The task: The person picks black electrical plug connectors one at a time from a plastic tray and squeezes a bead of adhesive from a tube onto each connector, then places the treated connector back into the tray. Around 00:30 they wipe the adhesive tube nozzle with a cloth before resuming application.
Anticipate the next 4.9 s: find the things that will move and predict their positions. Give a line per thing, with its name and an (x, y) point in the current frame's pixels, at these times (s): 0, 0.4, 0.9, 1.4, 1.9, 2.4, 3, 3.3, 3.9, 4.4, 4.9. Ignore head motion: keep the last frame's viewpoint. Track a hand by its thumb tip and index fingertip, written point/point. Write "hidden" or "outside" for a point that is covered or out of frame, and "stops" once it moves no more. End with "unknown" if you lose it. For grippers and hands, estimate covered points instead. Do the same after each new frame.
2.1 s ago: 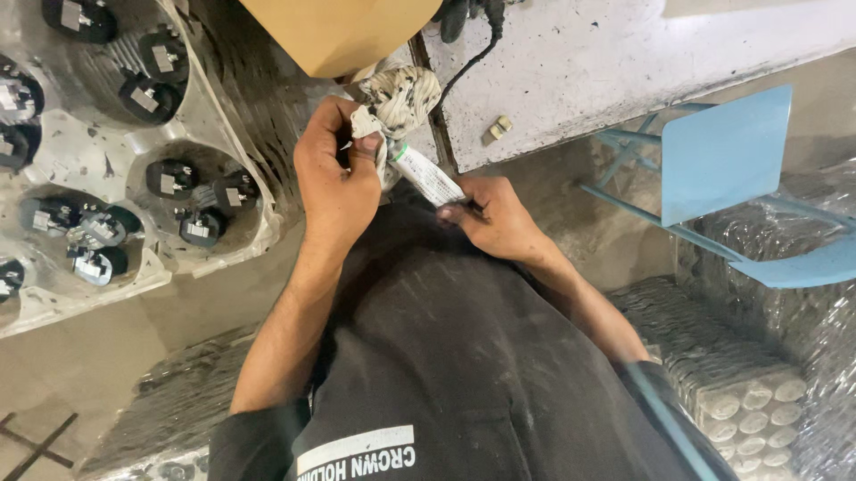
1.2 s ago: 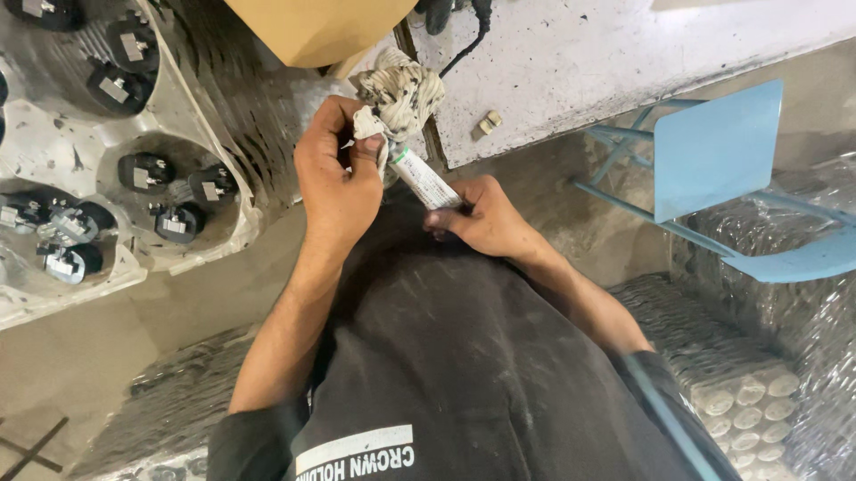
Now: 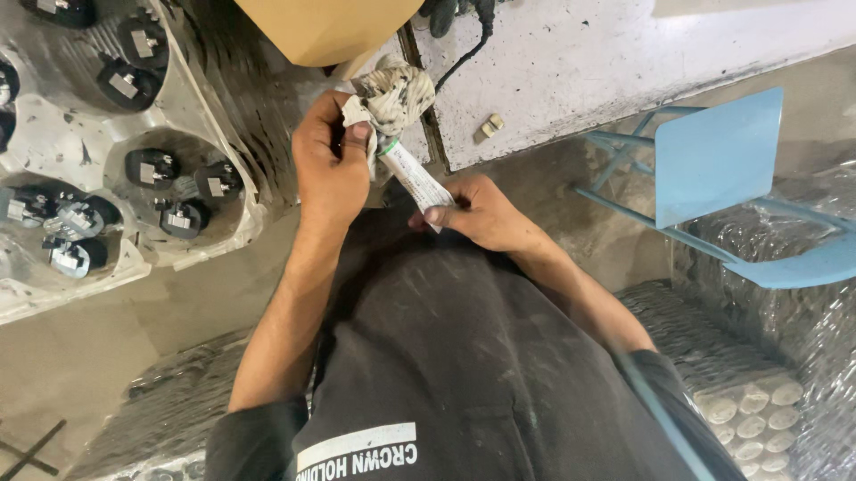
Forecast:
white and blue adhesive tube: (415, 179) (415, 176) (413, 169) (406, 164) (402, 172) (394, 202) (367, 203) (372, 197) (381, 251) (370, 232) (433, 154)
stained white cloth: (388, 103) (394, 98) (392, 93) (386, 84) (367, 92) (375, 117) (338, 114) (344, 110) (361, 152) (331, 137) (361, 90)
left hand: (361, 122)/(367, 116) (365, 119)/(371, 115) (363, 108)/(371, 104) (353, 95)/(361, 96) (334, 87)/(345, 79) (332, 107)/(353, 100) (294, 113)/(311, 114) (300, 113)/(312, 103) (305, 146)/(323, 133) (281, 138)/(297, 130) (364, 143)/(358, 136)
right hand: (427, 214)/(422, 220) (425, 213)/(420, 218) (440, 184)/(426, 209) (421, 202)/(418, 214) (442, 234)/(430, 187) (432, 271)/(417, 288) (422, 259)/(392, 271) (409, 256)/(388, 253) (424, 299)/(387, 323) (403, 304)/(387, 287) (450, 168)/(445, 136)

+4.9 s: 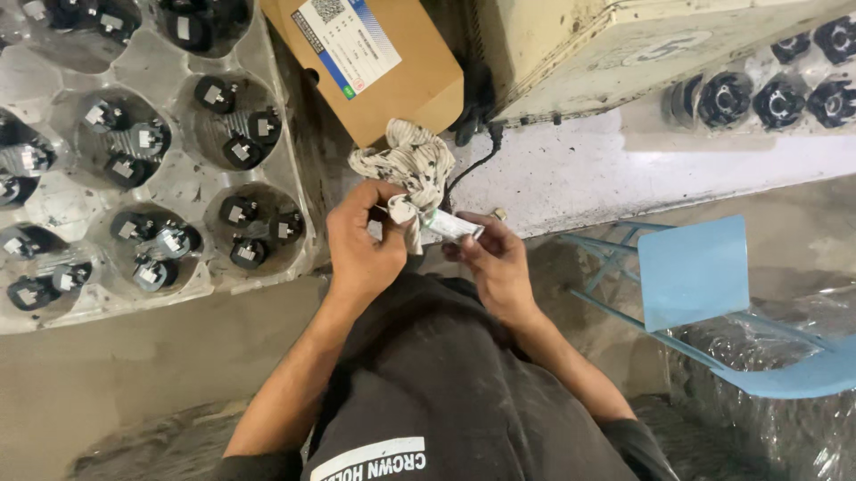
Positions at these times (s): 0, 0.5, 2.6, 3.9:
white and blue adhesive tube: (451, 227) (469, 222) (193, 248) (40, 297)
stained white cloth: (408, 171) (423, 184) (357, 162) (357, 162)
right hand: (464, 239)/(461, 215) (479, 236)/(482, 210) (190, 283)/(226, 247) (42, 317)/(55, 311)

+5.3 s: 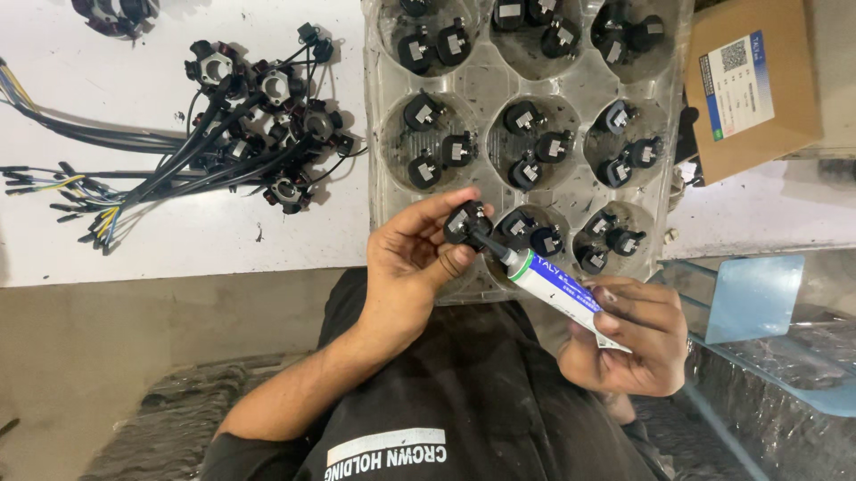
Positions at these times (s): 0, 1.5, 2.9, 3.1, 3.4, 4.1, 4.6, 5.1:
white and blue adhesive tube: (562, 291) (632, 275) (640, 263) (620, 263) (597, 275) (578, 323) stops
black plug connector: (467, 223) (454, 139) hidden hidden hidden hidden hidden hidden
black plug connector: hidden hidden hidden outside (418, 170) (474, 261) stops
left hand: (474, 254)/(468, 196) (453, 164)/(441, 116) unknown
right hand: (584, 308)/(608, 308) (657, 302)/(691, 291) (662, 288)/(671, 253) (631, 287)/(647, 253) (606, 307)/(638, 288) (597, 346)/(627, 347) (588, 339)/(616, 343) (586, 337)/(615, 345)

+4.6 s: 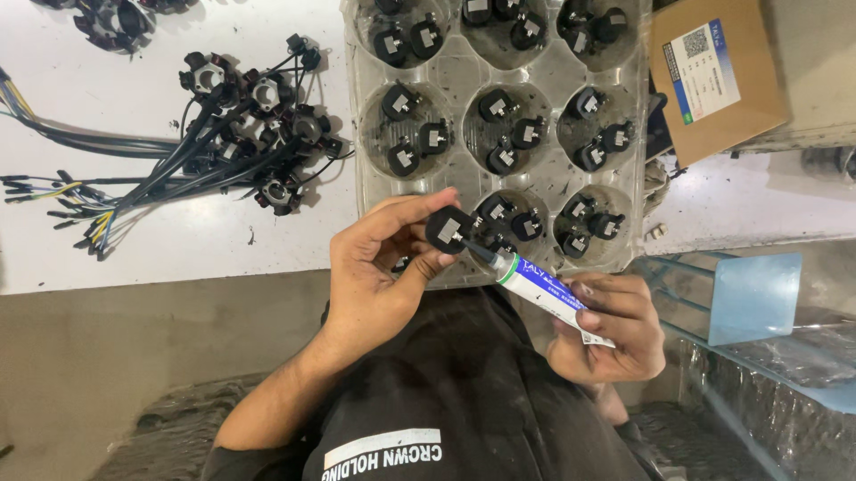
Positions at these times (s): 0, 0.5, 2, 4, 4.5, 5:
white and blue adhesive tube: (546, 291) (547, 292) (540, 275) (596, 213) (553, 230) (544, 276)
black plug connector: hidden hidden hidden hidden (389, 23) (423, 219)
left hand: (447, 254)/(449, 194) (450, 253)/(451, 193) (444, 252)/(460, 212) unknown
right hand: (562, 306)/(590, 309) (560, 304)/(589, 310) (553, 296)/(582, 301) (622, 234)/(630, 213) (576, 253)/(590, 235) (549, 292)/(590, 289)

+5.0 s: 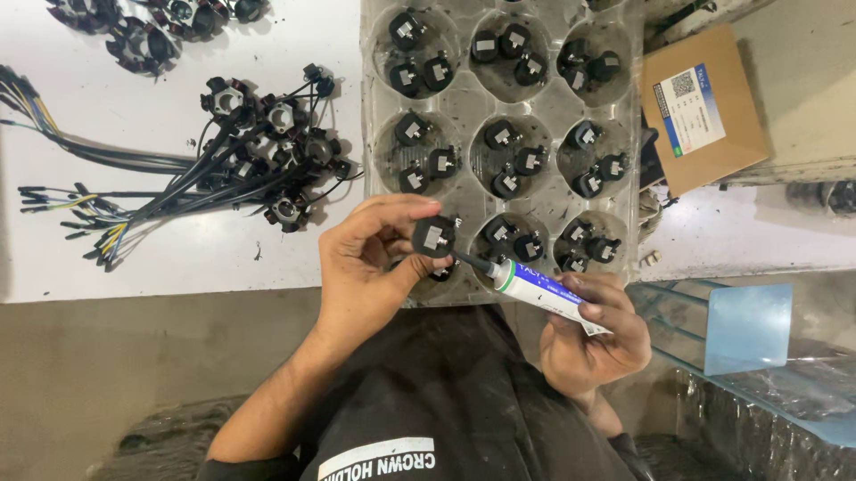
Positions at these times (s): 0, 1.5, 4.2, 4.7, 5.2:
white and blue adhesive tube: (546, 294) (520, 289) (675, 291) (722, 264) (707, 288)
black plug connector: (484, 47) (484, 47) hidden (468, 63) (547, 224)
right hand: (551, 309)/(590, 307) (536, 302)/(554, 308) (703, 312)/(715, 305) (746, 286)/(758, 273) (717, 304)/(753, 303)

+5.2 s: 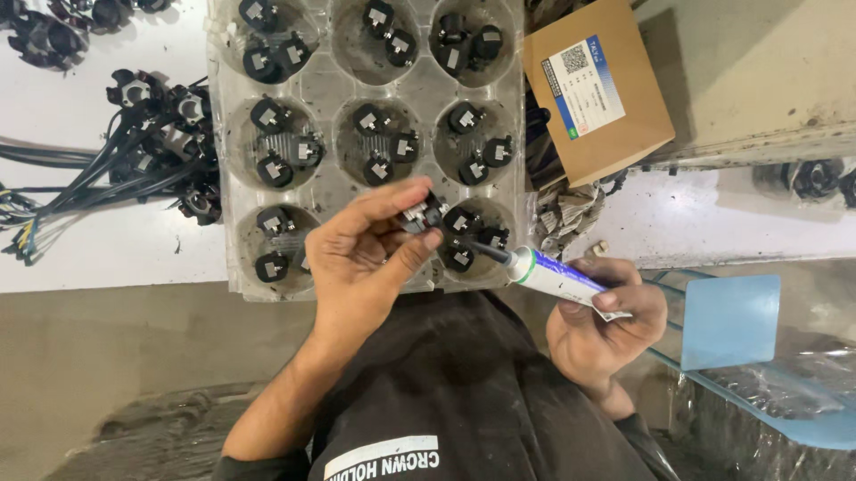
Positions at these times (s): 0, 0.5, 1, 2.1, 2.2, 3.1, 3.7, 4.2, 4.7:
white and blue adhesive tube: (562, 281) (538, 299) (525, 299) (544, 291) (535, 291) (541, 286) (574, 284) (585, 274) (576, 246)
black plug connector: (420, 214) (416, 244) (414, 243) (437, 256) (437, 257) (436, 250) (359, 57) (374, 70) hidden
left hand: (431, 246)/(413, 201) (425, 260)/(420, 207) (425, 268)/(421, 209) (438, 278)/(442, 232) (441, 280)/(445, 235) (430, 263)/(440, 227) (370, 66)/(330, 49) unknown
right hand: (568, 298)/(607, 297) (550, 307)/(585, 316) (542, 305)/(565, 317) (558, 301)/(588, 313) (548, 300)/(575, 315) (554, 300)/(589, 309) (585, 303)/(618, 308) (601, 302)/(631, 301) (595, 271)/(618, 258)

